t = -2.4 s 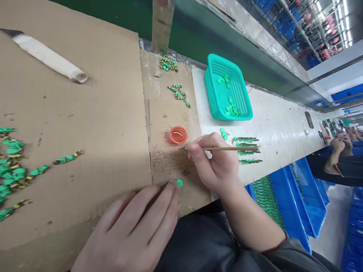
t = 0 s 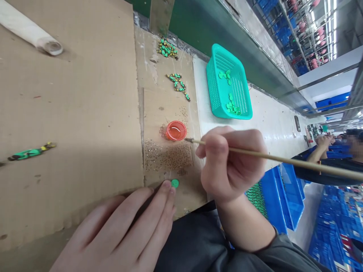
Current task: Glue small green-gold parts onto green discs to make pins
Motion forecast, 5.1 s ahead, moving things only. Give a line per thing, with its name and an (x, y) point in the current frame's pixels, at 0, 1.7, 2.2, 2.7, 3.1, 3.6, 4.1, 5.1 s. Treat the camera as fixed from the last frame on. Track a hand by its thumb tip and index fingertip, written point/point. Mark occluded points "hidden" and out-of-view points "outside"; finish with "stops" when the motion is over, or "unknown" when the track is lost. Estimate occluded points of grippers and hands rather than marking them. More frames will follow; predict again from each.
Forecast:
wooden glue applicator stick: (267, 156) (241, 220) (241, 217) (210, 193) (199, 200) (226, 203) (201, 190) (226, 161)
green disc: (175, 184) hidden (176, 183) (180, 184) (179, 202) (188, 205) (188, 190) (181, 183)
small green-gold part: hidden hidden hidden hidden hidden hidden (161, 213) (177, 183)
right hand: (213, 141)/(207, 153) (194, 195)/(193, 208) (192, 196)/(195, 205) (193, 188)/(186, 191) (184, 201)/(185, 213) (204, 200)/(213, 211) (190, 192)/(185, 195) (221, 178)/(217, 181)

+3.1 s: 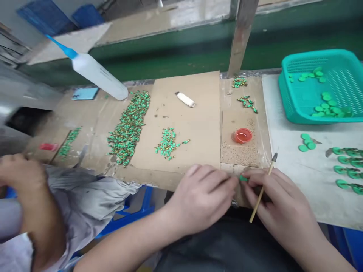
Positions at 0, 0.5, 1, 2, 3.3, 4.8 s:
wooden glue applicator stick: (263, 188) (296, 201) (268, 185) (303, 164) (260, 151) (287, 162)
green disc: (243, 178) (251, 183) (253, 177) (248, 173) hidden (253, 179)
small green-gold part: hidden hidden (231, 177) (244, 171) (242, 172) (251, 176)
left hand: (226, 184)/(231, 178) (147, 118)/(145, 126) (237, 182)/(224, 178) (243, 173)/(242, 168) (237, 174)/(243, 172) (248, 177)/(248, 179)
right hand: (249, 184)/(249, 191) (268, 188)/(276, 198) (256, 181)/(250, 180) (292, 176)/(289, 181) (259, 169)/(249, 171) (260, 176)/(258, 181)

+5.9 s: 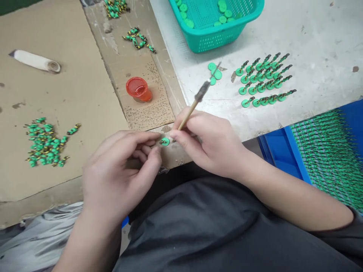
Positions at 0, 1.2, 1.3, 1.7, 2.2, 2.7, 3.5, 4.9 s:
wooden glue applicator stick: (193, 107) (212, 111) (210, 115) (207, 124) (243, 152) (332, 164) hidden (129, 38)
green disc: (165, 141) (165, 140) (158, 146) (128, 198) (215, 128) (245, 119) (278, 110) (278, 110)
small green-gold part: (162, 141) (161, 140) (152, 144) (96, 196) (216, 123) (251, 115) (286, 106) (286, 106)
left hand: (156, 145)/(161, 140) (161, 143)/(162, 143) (150, 140)/(153, 143) unknown
right hand: (170, 131)/(176, 143) (188, 127)/(191, 135) (186, 128)/(188, 139) (187, 136)/(189, 147) (237, 178)/(228, 166) (313, 166)/(357, 128) unknown

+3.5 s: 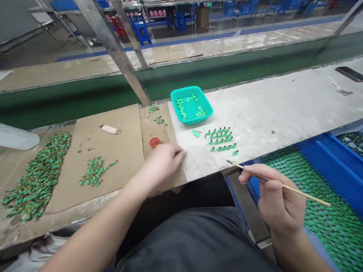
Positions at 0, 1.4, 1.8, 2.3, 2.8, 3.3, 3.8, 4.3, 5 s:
wooden glue applicator stick: (275, 184) (158, 132) (156, 133) (157, 146) (160, 164) (163, 178) (163, 177) (150, 157) (154, 132)
left hand: (182, 153)/(178, 162) (158, 196)/(162, 188) (155, 193)/(160, 186) (155, 194)/(161, 187) (157, 195)/(161, 185) (160, 204)/(165, 190) (160, 204)/(165, 190) (160, 197)/(160, 184) (161, 197)/(161, 186)
right hand: (265, 178)/(244, 170) (145, 138)/(154, 145) (144, 139)/(152, 145) (148, 149)/(151, 156) (153, 162)/(151, 169) (155, 177)/(154, 181) (155, 176)/(153, 180) (149, 159)/(149, 163) (142, 140)/(149, 147)

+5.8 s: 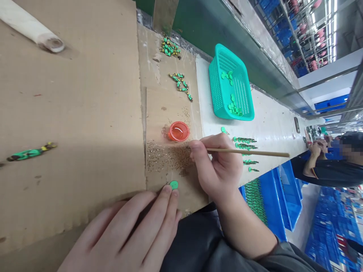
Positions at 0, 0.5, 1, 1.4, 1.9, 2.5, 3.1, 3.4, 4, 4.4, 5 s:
wooden glue applicator stick: (238, 151) (262, 187) (245, 218) (242, 216) (259, 207) (215, 223) (218, 215) (215, 212) (269, 256) (235, 243) (221, 165)
green disc: (174, 184) (174, 184) (176, 182) (176, 182) (175, 182) (174, 194) (176, 194) (175, 192) (177, 188) stops
small green-gold part: (31, 153) (31, 153) (31, 153) (31, 153) (31, 153) (31, 153) (31, 153) (35, 154) outside (171, 243) (173, 188)
left hand: (166, 226)/(173, 208) (169, 220)/(176, 203) (165, 228)/(177, 209) (163, 232)/(178, 212) (168, 224)/(180, 204) (175, 228)/(173, 216) outside (15, 162)/(9, 168) outside (160, 253)/(176, 251) (173, 191)/(174, 189)
right hand: (193, 143)/(199, 160) (202, 171)/(204, 182) (184, 201)/(189, 212) (184, 198)/(190, 214) (211, 195)/(206, 194) (186, 201)/(183, 218) (193, 201)/(193, 211) (194, 199)/(193, 210) unknown

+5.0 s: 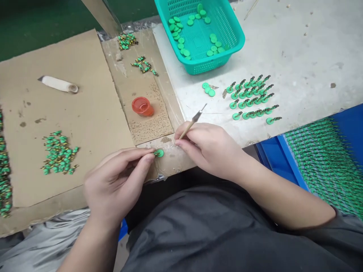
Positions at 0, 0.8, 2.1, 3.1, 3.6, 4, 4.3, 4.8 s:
wooden glue applicator stick: (191, 125) (161, 127) (159, 124) (192, 122) (190, 137) (212, 162) (264, 166) (291, 163)
green disc: (160, 153) (159, 155) (159, 157) (158, 158) (118, 193) (222, 155) (286, 132) (294, 131)
small green-gold part: (156, 153) (157, 154) (157, 157) (153, 157) (104, 183) (219, 148) (284, 128) (299, 125)
left hand: (151, 155)/(152, 154) (152, 157)/(155, 155) (152, 160)/(154, 156) (151, 158)/(152, 154) (122, 162)/(135, 167) unknown
right hand: (176, 140)/(174, 146) (156, 146)/(158, 156) (157, 149)/(157, 159) (166, 142)/(171, 152) (168, 151)/(171, 160) (189, 177)/(194, 177) (240, 177)/(242, 181) (274, 186)/(270, 171)

